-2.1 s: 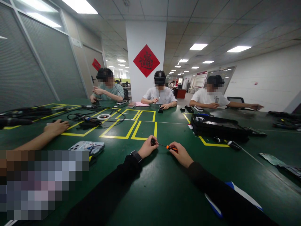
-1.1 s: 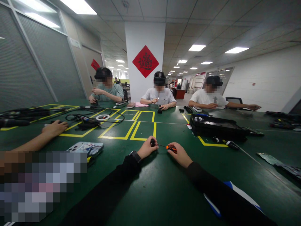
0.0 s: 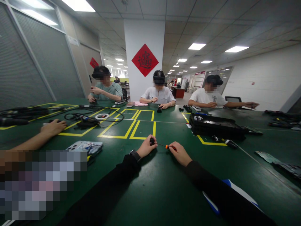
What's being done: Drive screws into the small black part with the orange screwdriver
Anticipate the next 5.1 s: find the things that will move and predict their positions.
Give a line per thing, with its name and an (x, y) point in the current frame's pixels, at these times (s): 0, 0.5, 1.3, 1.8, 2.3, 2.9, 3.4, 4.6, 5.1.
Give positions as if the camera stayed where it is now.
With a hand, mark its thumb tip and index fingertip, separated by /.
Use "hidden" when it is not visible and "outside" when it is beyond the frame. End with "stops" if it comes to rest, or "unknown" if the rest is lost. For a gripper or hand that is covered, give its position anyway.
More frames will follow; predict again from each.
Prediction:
orange and black screwdriver: (168, 147) (168, 147) (169, 146) (170, 147) (170, 148) (169, 150) (168, 150) (165, 159) (165, 158)
small black part: (152, 141) (152, 142) (152, 141) (150, 141) (149, 140) (153, 146) (154, 148) (153, 145) (162, 140)
left hand: (157, 145)/(156, 141) (157, 145)/(156, 141) (157, 145)/(156, 140) (157, 145)/(155, 139) (157, 143)/(154, 139) (157, 149)/(157, 147) (158, 150)/(158, 149) (160, 147)/(159, 145) (161, 137)/(163, 135)
right hand: (170, 148)/(168, 148) (170, 148)/(168, 148) (170, 149)/(169, 147) (172, 149)/(170, 147) (171, 150)/(172, 150) (171, 151)/(172, 150) (170, 152)/(170, 150) (165, 151)/(166, 150) (164, 148)/(166, 139)

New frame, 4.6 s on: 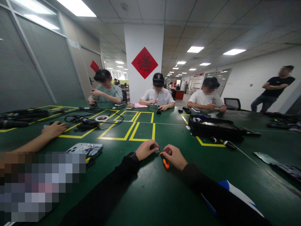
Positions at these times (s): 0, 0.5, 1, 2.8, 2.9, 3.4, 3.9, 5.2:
small black part: (152, 147) (161, 142) (163, 142) hidden (228, 145) (225, 146) stops
left hand: (158, 149)/(158, 147) (160, 139)/(162, 137) (162, 145)/(161, 137) (156, 145)/(155, 147) (156, 144)/(155, 143) (163, 145)/(162, 137) (163, 148)/(164, 140) (164, 153)/(164, 147)
right hand: (164, 153)/(164, 152) (163, 150)/(165, 141) (166, 148)/(166, 139) unknown

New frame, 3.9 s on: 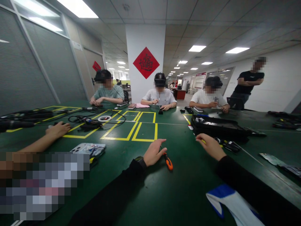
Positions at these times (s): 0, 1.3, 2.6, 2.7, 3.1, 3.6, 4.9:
small black part: (230, 148) (230, 148) (228, 148) (228, 148) (228, 146) (215, 154) (147, 145)
black part with white end: (234, 145) hidden hidden hidden (228, 143) (212, 150) (144, 139)
left hand: (166, 149)/(167, 141) (167, 154)/(167, 148) unknown
right hand: (198, 142)/(197, 141) (227, 149)/(226, 145) (226, 150)/(226, 145) (227, 150)/(226, 144) (225, 148)/(227, 140) (213, 156)/(210, 147) (147, 142)/(149, 130)

